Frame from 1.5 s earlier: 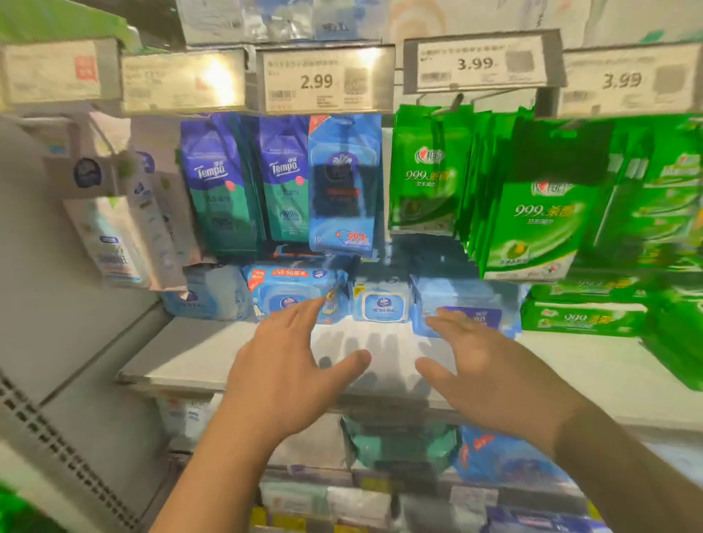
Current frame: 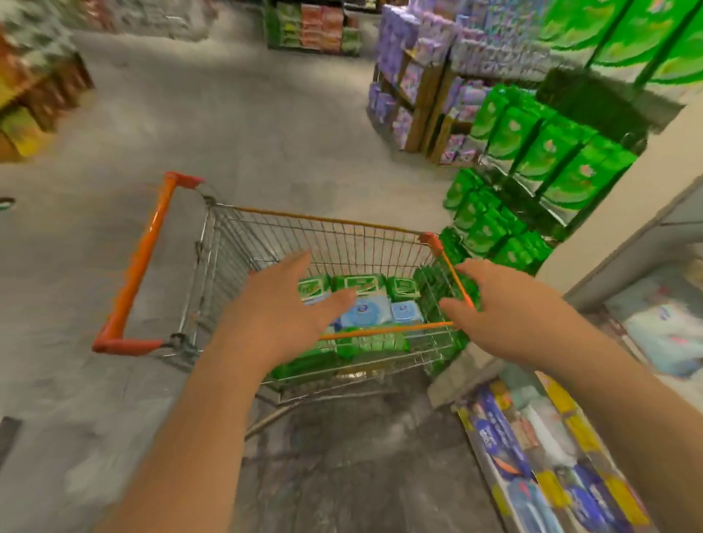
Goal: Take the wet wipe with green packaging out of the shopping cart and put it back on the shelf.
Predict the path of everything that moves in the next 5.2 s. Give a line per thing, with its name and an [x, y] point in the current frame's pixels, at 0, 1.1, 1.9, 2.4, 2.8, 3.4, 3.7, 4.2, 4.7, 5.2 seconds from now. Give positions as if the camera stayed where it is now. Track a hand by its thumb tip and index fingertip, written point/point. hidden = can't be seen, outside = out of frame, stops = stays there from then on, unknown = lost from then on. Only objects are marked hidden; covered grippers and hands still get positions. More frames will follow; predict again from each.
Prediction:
green mini wet wipe multipack: [373, 344] [373, 344] [373, 344] [372, 343] [372, 340] [377, 332] [376, 307] [392, 201] [475, 153] outside
left hand: [362, 287]/[312, 247] [365, 245]/[342, 236] [357, 322]/[366, 335] [368, 347]/[367, 340] [372, 335]/[365, 339] [373, 327]/[371, 324] [370, 312]/[368, 305] [392, 193]/[373, 188] [467, 128]/[458, 131] outside
right hand: [438, 298]/[457, 259] [406, 248]/[410, 237] [381, 317]/[378, 312] [373, 340]/[376, 332] [375, 336]/[380, 334] [377, 332]/[373, 322] [374, 307]/[378, 298] [387, 200]/[395, 202] [468, 135]/[455, 143] outside

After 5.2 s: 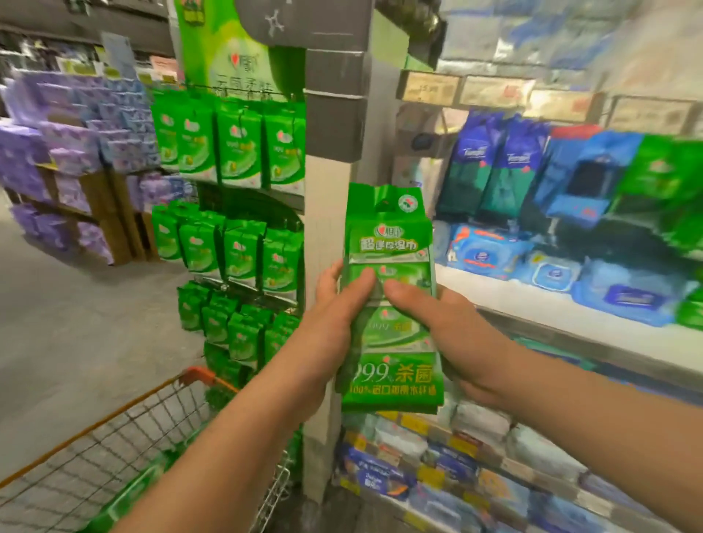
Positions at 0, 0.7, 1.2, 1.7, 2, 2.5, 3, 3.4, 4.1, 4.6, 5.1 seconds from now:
green mini wet wipe multipack: [390, 299] outside outside outside outside outside outside outside outside outside hidden
left hand: [361, 285]/[356, 273] outside outside outside outside outside outside outside outside outside outside
right hand: [375, 291]/[361, 287] outside outside outside outside outside outside outside outside outside outside

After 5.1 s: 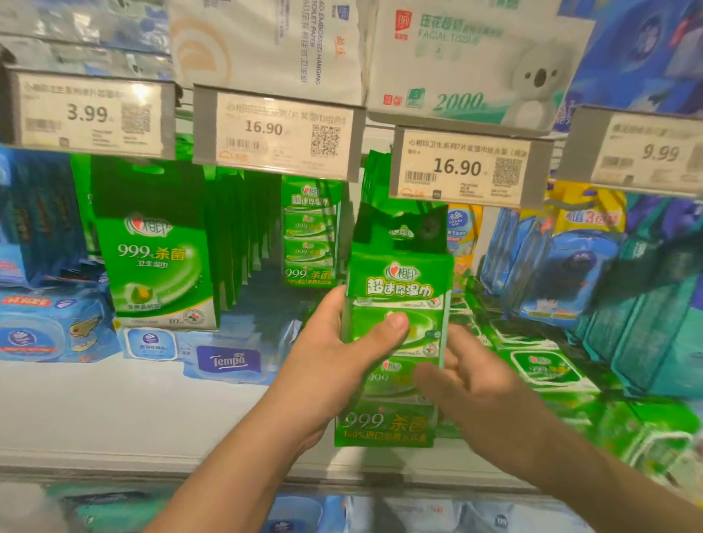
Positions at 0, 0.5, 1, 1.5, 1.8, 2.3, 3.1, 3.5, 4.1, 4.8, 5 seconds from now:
green mini wet wipe multipack: [395, 327] [482, 302] [444, 287] [423, 276] [409, 264] [420, 283] [395, 304] hidden hidden hidden hidden
left hand: [412, 323]/[393, 294] [448, 307]/[430, 259] [439, 271]/[431, 260] [408, 309]/[399, 287] [400, 293]/[373, 280] [389, 315]/[360, 298] outside/[38, 532] unknown
right hand: [407, 366]/[399, 328] [467, 352]/[438, 298] [433, 317]/[421, 289] [422, 324]/[417, 322] [413, 297]/[422, 327] [416, 332]/[413, 338] outside/[267, 472] unknown

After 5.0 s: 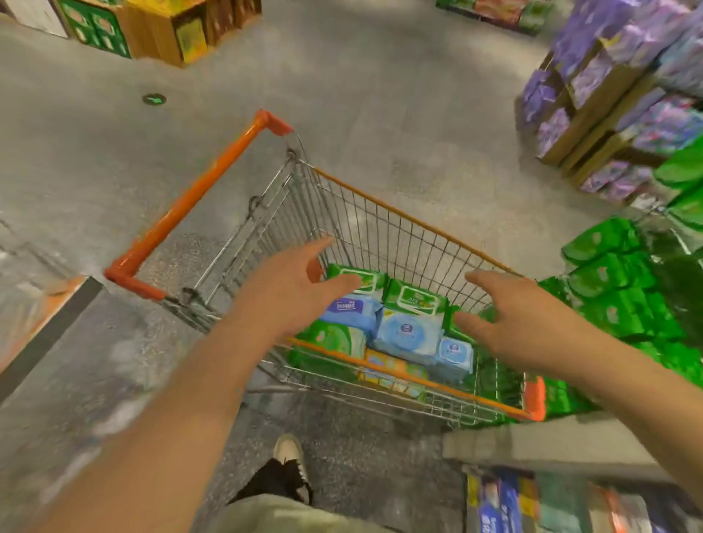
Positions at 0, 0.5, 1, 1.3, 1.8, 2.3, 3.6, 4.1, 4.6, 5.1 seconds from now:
flat green wet wipe pouch: [327, 347] [327, 347] [327, 347] [327, 347] [327, 347] [324, 344] [324, 353] [323, 356] [322, 314] [350, 192]
left hand: [362, 274]/[334, 231] [321, 269]/[307, 266] [332, 298]/[337, 318] [344, 295]/[347, 311] [344, 296]/[354, 295] [317, 326]/[322, 359] [323, 329]/[341, 331] [318, 329]/[333, 342] [317, 289]/[336, 297] [356, 169]/[367, 180]
right hand: [450, 311]/[465, 266] [369, 278]/[372, 256] [364, 295]/[360, 284] [370, 295]/[368, 285] [363, 302]/[361, 295] [343, 317]/[346, 319] [331, 343]/[349, 344] [329, 345]/[341, 352] [324, 310]/[322, 323] [351, 192]/[339, 197]

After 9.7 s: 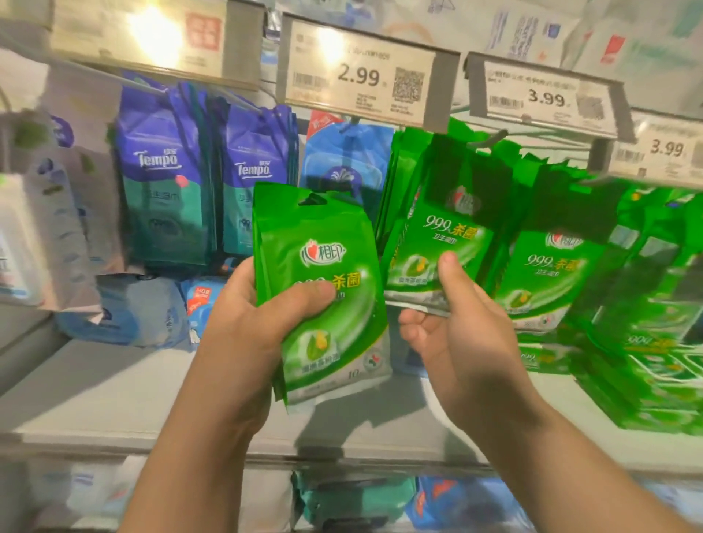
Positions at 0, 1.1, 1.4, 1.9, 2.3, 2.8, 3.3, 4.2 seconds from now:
flat green wet wipe pouch: [445, 233] [436, 210] [436, 210] [436, 210] [436, 210] [436, 210] [436, 210] hidden
flat green wet wipe pouch: [324, 295] [354, 299] [363, 295] [427, 273] [488, 247] [493, 240] [484, 236] [433, 217]
flat green wet wipe pouch: hidden hidden [299, 283] [325, 283] [334, 285] [341, 290] [337, 292] [325, 300]
left hand: [332, 306]/[318, 261] [372, 313]/[356, 270] [375, 283]/[360, 258] [360, 290]/[345, 253] [350, 287]/[346, 255] [350, 293]/[346, 263] [365, 305]/[345, 268] [336, 303]/[331, 272]
right hand: [441, 257]/[433, 272] [378, 312]/[375, 295] [390, 308]/[379, 287] [434, 272]/[427, 272] [502, 270]/[507, 250] [510, 250]/[509, 245] [493, 247]/[493, 247] [421, 241]/[400, 259]

